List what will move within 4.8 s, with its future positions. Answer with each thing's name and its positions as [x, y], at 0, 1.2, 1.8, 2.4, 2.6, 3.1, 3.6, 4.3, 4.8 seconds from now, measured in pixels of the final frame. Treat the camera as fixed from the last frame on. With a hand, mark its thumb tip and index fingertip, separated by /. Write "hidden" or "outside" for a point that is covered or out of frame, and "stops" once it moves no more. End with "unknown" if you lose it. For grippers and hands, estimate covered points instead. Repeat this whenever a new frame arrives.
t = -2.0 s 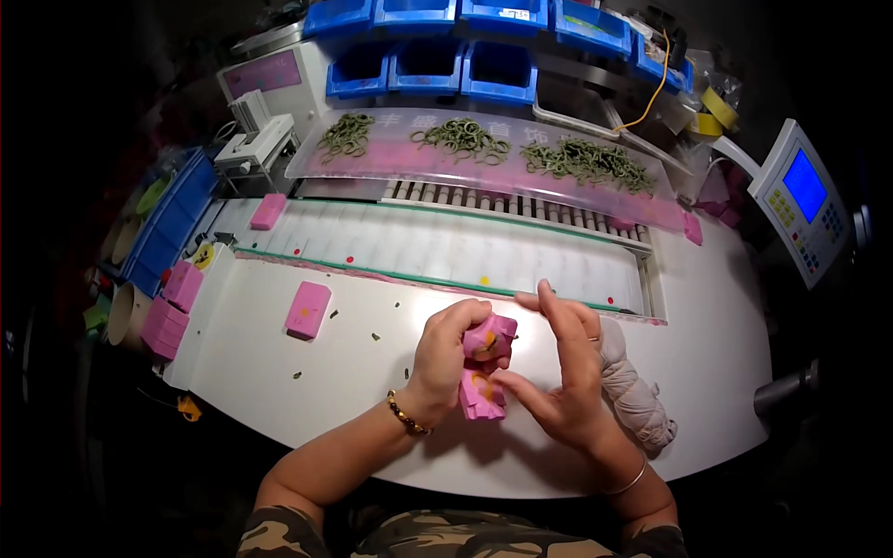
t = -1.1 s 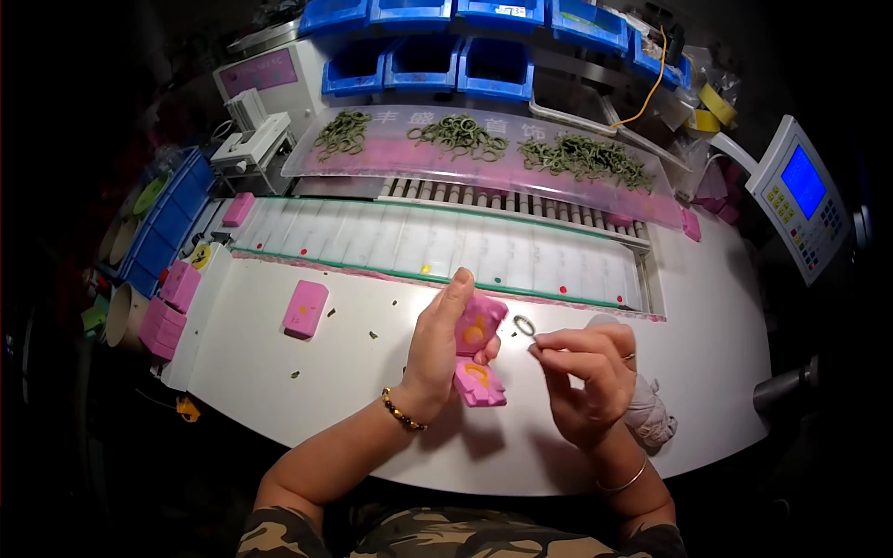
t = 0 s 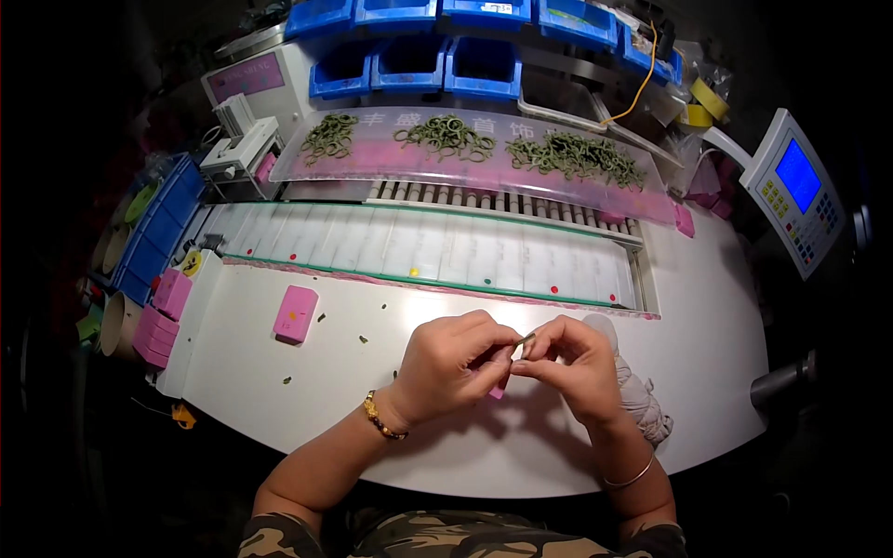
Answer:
pink rubber mold: [495, 388] [500, 389] [484, 408] [477, 409] [476, 406] [484, 391] [486, 347] [440, 323] [468, 363]
green wax ring: [523, 339] [525, 346] [533, 329] [521, 325] [521, 325] [498, 299] [469, 283] [429, 280] [482, 289]
left hand: [503, 347]/[508, 339] [511, 356]/[514, 344] [514, 343]/[519, 351] [511, 345]/[514, 358] [508, 343]/[512, 357] [491, 320]/[499, 329] [465, 310]/[472, 311] [419, 293]/[432, 292] [469, 307]/[487, 320]
right hand: [518, 370]/[533, 356] [529, 351]/[532, 328] [541, 334]/[543, 317] [546, 322]/[536, 316] [552, 316]/[537, 314] [552, 316]/[537, 308] [524, 341]/[505, 332] [506, 366]/[503, 328] [532, 336]/[525, 312]

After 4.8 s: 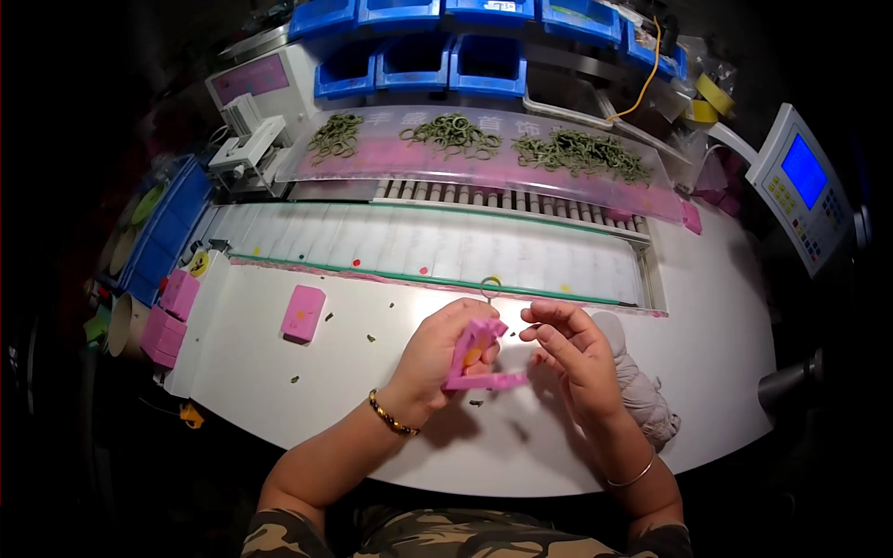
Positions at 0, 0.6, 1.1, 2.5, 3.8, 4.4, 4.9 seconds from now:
pink rubber mold: [477, 360] [497, 402] [446, 310] [502, 340] [501, 358] [492, 385] [469, 350]
green wax ring: [491, 286] [531, 332] [528, 281] hidden hidden hidden hidden
gray cloth powder bag: [635, 386] [635, 386] [635, 386] [635, 386] [644, 334] [568, 365] [601, 371]
left hand: [478, 303]/[496, 316] [523, 352]/[523, 363] [505, 299]/[500, 304] [491, 266]/[511, 301] [498, 298]/[511, 316] [480, 311]/[502, 314] [445, 284]/[456, 281]
right hand: [541, 333]/[534, 308] [539, 336]/[533, 318] [565, 310]/[560, 293] [510, 375]/[511, 356] [612, 358]/[617, 311] [562, 386]/[518, 352] [579, 389]/[561, 351]

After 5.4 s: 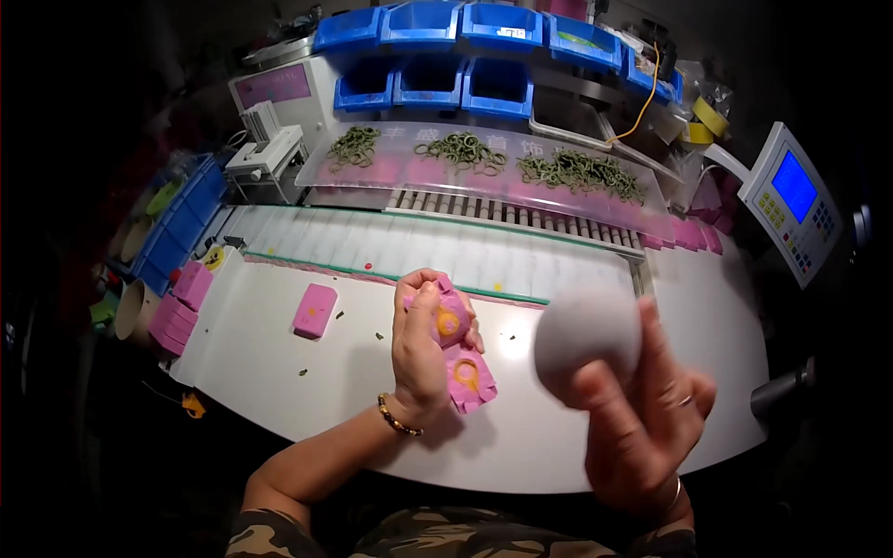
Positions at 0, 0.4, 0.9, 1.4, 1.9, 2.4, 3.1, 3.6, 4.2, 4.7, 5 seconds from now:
pink rubber mold: [458, 349] [442, 327] [513, 345] [516, 347] [453, 258] [381, 222] stops
pink rubber mold: [314, 310] [314, 310] [314, 310] [314, 310] [314, 310] [314, 310] [516, 344] [534, 306] [491, 354] [488, 359] [481, 354]
green wax ring: hidden hidden hidden hidden hidden hidden hidden [548, 309] [493, 335] [490, 352] [482, 356]
gray cloth powder bag: [611, 365] [619, 377] [630, 375] stops
left hand: [429, 281]/[445, 276] [419, 263]/[444, 285] [489, 323]/[502, 324] [509, 341]/[509, 331] [461, 280]/[449, 262] [421, 258]/[388, 223] [514, 382]/[538, 294] [521, 338]/[508, 281] [489, 293]/[505, 313] [481, 311]/[480, 319] [455, 298]/[466, 301]
right hand: [581, 388]/[568, 352] [602, 381]/[583, 343] [525, 358]/[522, 323] [533, 342]/[539, 325] [530, 322]/[541, 291] [540, 328]/[550, 294] [507, 380]/[525, 320] [567, 308]/[564, 271] [495, 364]/[529, 278] [507, 355]/[520, 295] [503, 363]/[509, 317]

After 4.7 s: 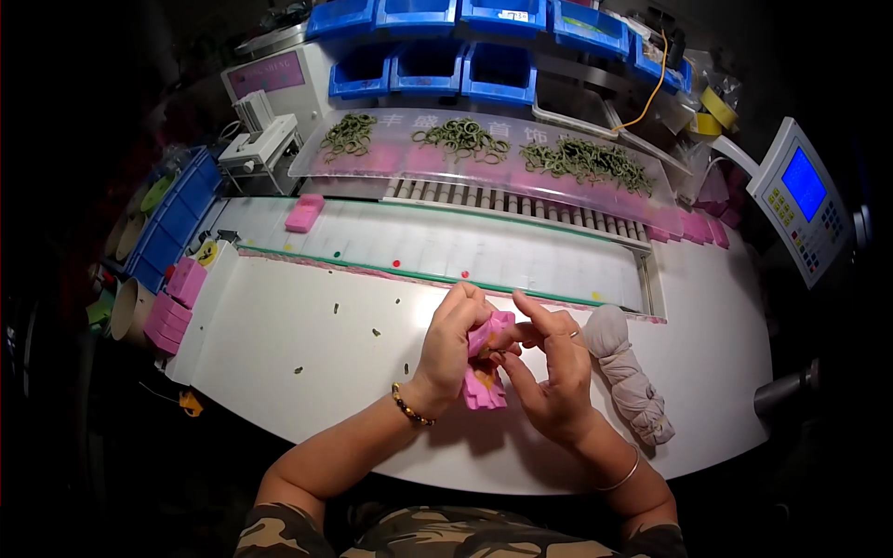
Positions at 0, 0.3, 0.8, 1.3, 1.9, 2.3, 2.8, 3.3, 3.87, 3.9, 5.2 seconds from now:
pink rubber mold: [487, 360] [480, 352] [499, 389] [503, 368] [493, 391] [491, 393] [493, 363] [432, 286] [502, 388] [505, 390] [539, 316]
green wax ring: [490, 350] [481, 355] [530, 304] [526, 319] [524, 330] [523, 330] [543, 315] [537, 321] [536, 315] [534, 317] hidden
left hand: [480, 306]/[479, 315] [453, 292]/[465, 295] [519, 315]/[534, 329] [511, 334]/[514, 329] [519, 349]/[515, 351] [518, 347]/[514, 352] [484, 315]/[485, 304] [377, 251]/[432, 254] [520, 326]/[526, 336] [530, 338]/[532, 342] [526, 275]/[552, 308]
right hand: [507, 353]/[522, 292] [502, 362]/[510, 315] [555, 319]/[566, 310] [528, 344]/[537, 337] [533, 335]/[523, 313] [536, 326]/[523, 318] [548, 316]/[543, 306] [542, 320]/[537, 309] [540, 321]/[536, 310] [540, 323]/[535, 311] [534, 355]/[525, 330]

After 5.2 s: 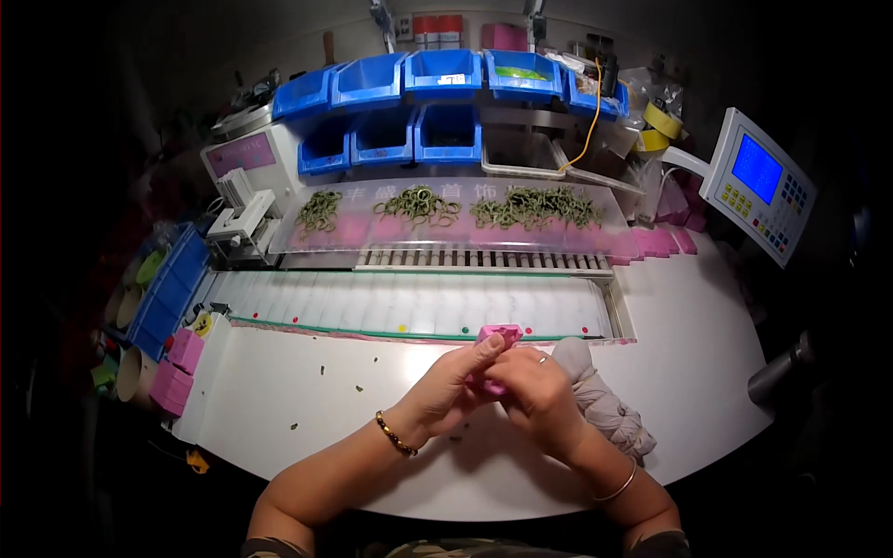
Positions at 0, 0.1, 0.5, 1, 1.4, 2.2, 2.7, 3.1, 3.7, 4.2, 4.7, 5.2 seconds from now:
pink rubber mold: [497, 357] [471, 359] [443, 378] [455, 401] [438, 397] [396, 392] [364, 341] [423, 375] [429, 385] [433, 386] [437, 363] [360, 283]
gray cloth powder bag: [601, 402] [601, 402] [601, 402] [612, 336] [553, 351] [511, 407] [587, 400] [594, 411] stops
left hand: [482, 322]/[516, 348] [469, 317]/[512, 352] [432, 314]/[490, 352] [453, 336]/[498, 371] [442, 327]/[480, 366] [389, 347]/[429, 322] [337, 314]/[376, 313] [426, 349]/[445, 341] [449, 390]/[463, 364] [453, 390]/[465, 372] [471, 390]/[453, 358] [366, 299]/[352, 289]
right hand: [501, 393]/[487, 372] [481, 410]/[465, 396] [552, 407]/[545, 360] [602, 355]/[602, 298] [565, 366]/[532, 316] [512, 424]/[472, 392] [574, 401]/[545, 372] [528, 399]/[521, 349] [480, 397]/[495, 391] [477, 400]/[491, 383] [482, 352]/[500, 333] [643, 322]/[653, 303]

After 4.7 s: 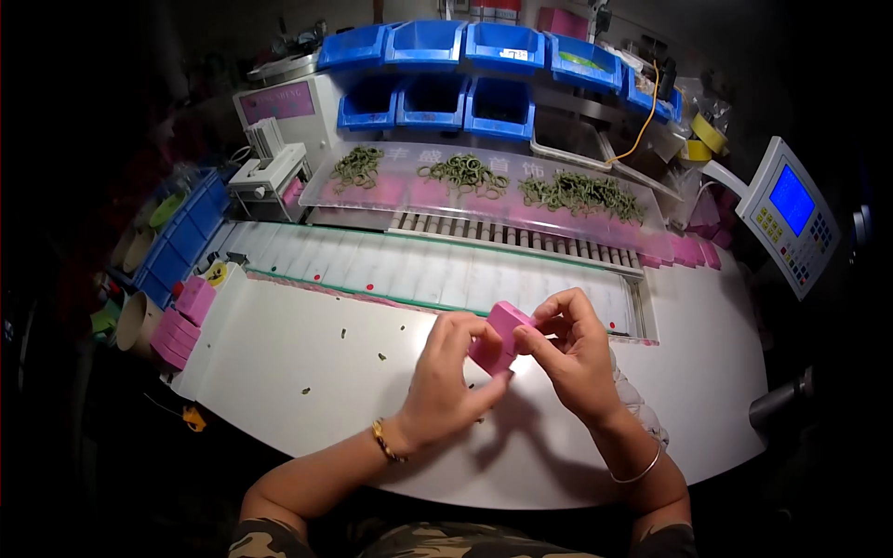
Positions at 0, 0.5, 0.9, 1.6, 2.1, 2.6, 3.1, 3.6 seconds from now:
pink rubber mold: [501, 338] [397, 246] [424, 226] stops
row of pink rubber molds: [679, 250] [679, 250] [679, 250] [671, 251] [671, 258] [679, 316] [594, 342] [438, 341]
left hand: [502, 371]/[491, 335] [395, 265]/[381, 253] [517, 295]/[512, 260] [648, 269]/[641, 236] [660, 280]/[658, 247] [657, 342]/[658, 310] [536, 362]/[560, 317] [382, 341]/[389, 288]
right hand: [522, 332]/[541, 316] [665, 326]/[676, 309] [685, 312]/[697, 304] [693, 254]/[711, 249] [693, 253]/[698, 246] [707, 313]/[712, 303] [641, 356]/[652, 327] [515, 367]/[511, 302]

